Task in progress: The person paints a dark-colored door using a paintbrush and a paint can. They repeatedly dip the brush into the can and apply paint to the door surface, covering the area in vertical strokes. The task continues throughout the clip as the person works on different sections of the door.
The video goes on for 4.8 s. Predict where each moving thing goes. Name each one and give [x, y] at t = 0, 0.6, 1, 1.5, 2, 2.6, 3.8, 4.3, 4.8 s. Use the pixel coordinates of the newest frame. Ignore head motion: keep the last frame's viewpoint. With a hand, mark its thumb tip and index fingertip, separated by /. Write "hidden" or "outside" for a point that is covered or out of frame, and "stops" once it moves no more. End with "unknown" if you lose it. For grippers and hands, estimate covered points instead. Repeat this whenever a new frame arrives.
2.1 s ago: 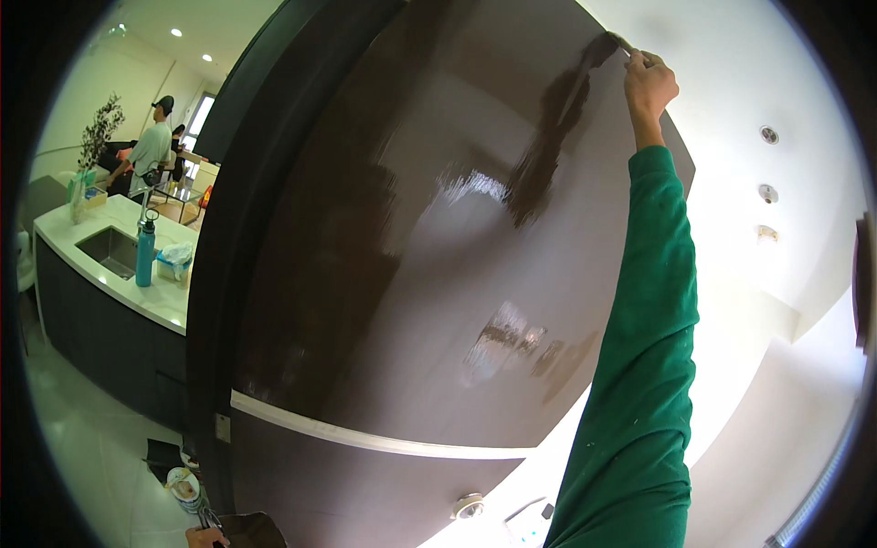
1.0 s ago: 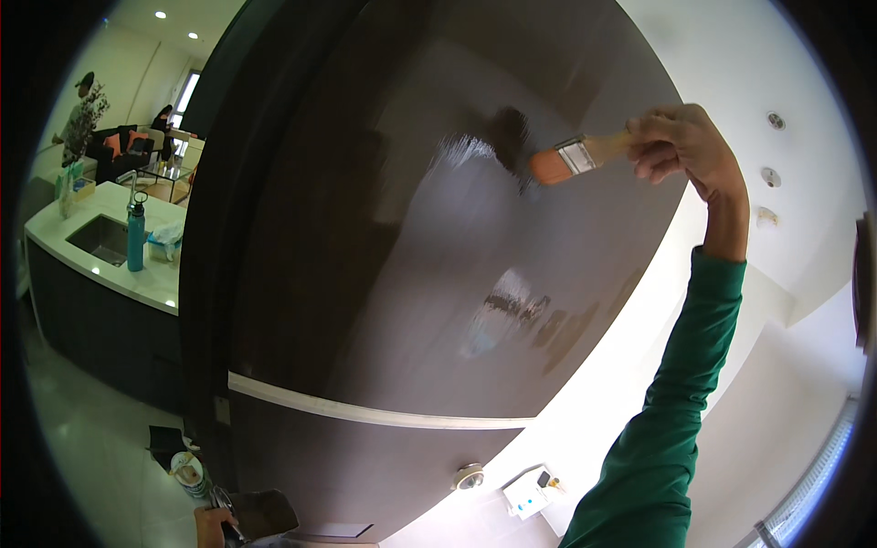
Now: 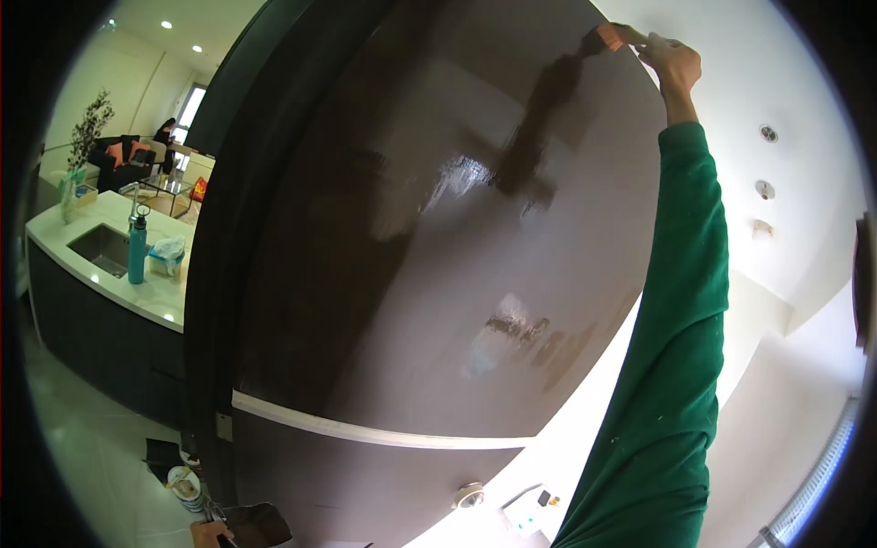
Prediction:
wooden-handled paintbrush: [629, 36] [624, 42] [611, 66] [545, 227] [414, 494] hidden [465, 528] [450, 530] [600, 367]
cut-open metal paint can: [252, 526] [249, 526] [250, 527] [261, 531] [292, 532] outside [405, 543] [399, 539] [381, 545]
left hand: [220, 523]/[225, 541] [220, 527]/[222, 542] [229, 541]/[223, 539] [236, 547]/[230, 535] outside outside outside outside outside
right hand: [651, 32]/[649, 40] [645, 47]/[641, 49] [637, 71]/[632, 77] [577, 240]/[571, 238] [456, 481]/[447, 480] [344, 547]/[343, 545] [489, 525]/[478, 518] [485, 515]/[471, 517] [626, 403]/[618, 388]

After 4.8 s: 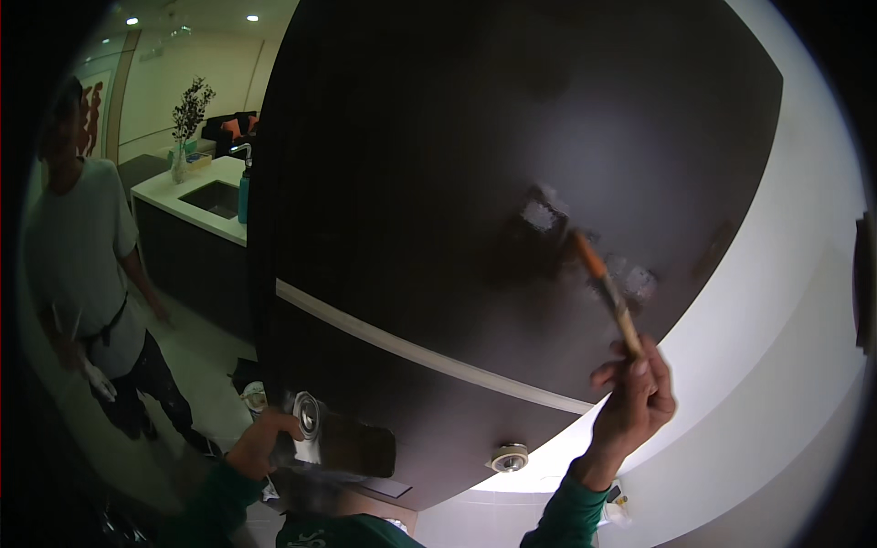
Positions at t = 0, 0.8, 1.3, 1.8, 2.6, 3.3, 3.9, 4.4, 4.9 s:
wooden-handled paintbrush: [612, 297] [489, 166] [422, 322] [432, 318] [514, 183] [611, 56] [430, 323] [428, 315] [449, 277]
cut-open metal paint can: [343, 443] [333, 444] [327, 438] [322, 433] [331, 446] [324, 443] [326, 446] [321, 436] [320, 437]
left hand: [296, 461]/[296, 434] [300, 437]/[302, 435] [298, 442]/[302, 435] [298, 437]/[302, 430] [296, 446]/[297, 443] [292, 438]/[293, 431] [293, 454]/[294, 445] [298, 438]/[300, 432] [296, 438]/[298, 432]
right hand: [641, 359]/[639, 336] [506, 200]/[506, 177] [439, 344]/[439, 329] [451, 315]/[452, 315] [551, 166]/[554, 176] [631, 73]/[650, 68] [436, 357]/[437, 342] [446, 316]/[449, 310] [469, 274]/[476, 271]

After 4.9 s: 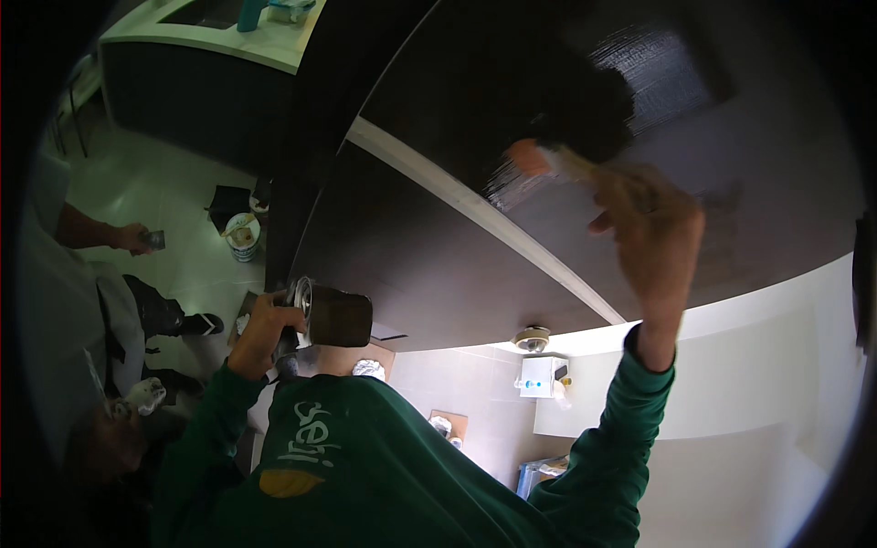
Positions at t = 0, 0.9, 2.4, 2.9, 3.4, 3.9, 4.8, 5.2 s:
wooden-handled paintbrush: [573, 166] hidden hidden [443, 355] [462, 363] [634, 315] [575, 217] [545, 245]
cut-open metal paint can: [330, 316] [335, 319] [350, 326] [363, 338] [362, 332] [367, 320] [346, 310] [346, 303]
left hand: [301, 321]/[303, 311] [295, 337]/[299, 325] [306, 338]/[306, 345] [315, 336]/[317, 329] [290, 341]/[291, 330] [299, 332]/[304, 314] [296, 325]/[300, 303] [293, 319]/[295, 298]

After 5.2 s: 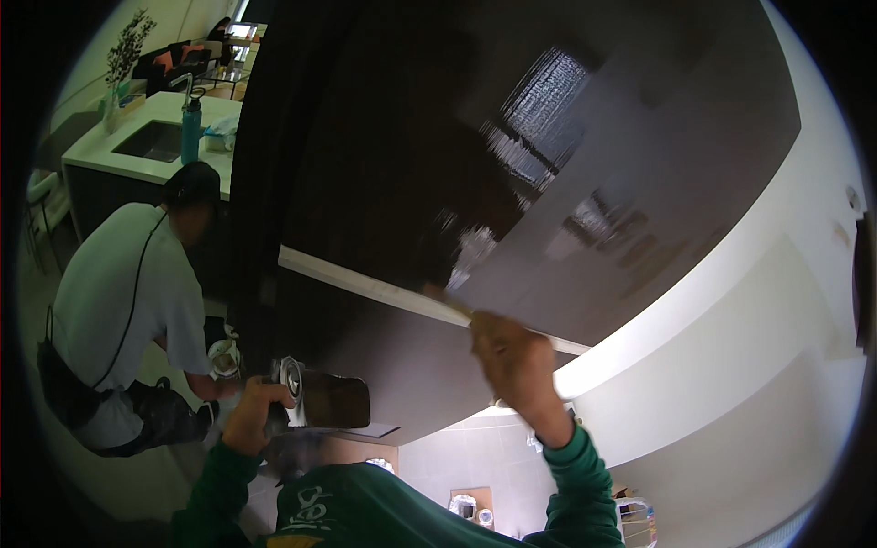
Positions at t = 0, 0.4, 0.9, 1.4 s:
wooden-handled paintbrush: [459, 306] [601, 104] [697, 52] [507, 240]
left hand: [285, 421]/[283, 402] [278, 397]/[275, 383] [274, 413]/[278, 397] [283, 419]/[281, 401]
right hand: [478, 335]/[475, 315] [657, 103]/[646, 109] [720, 74]/[716, 65] [500, 277]/[512, 251]

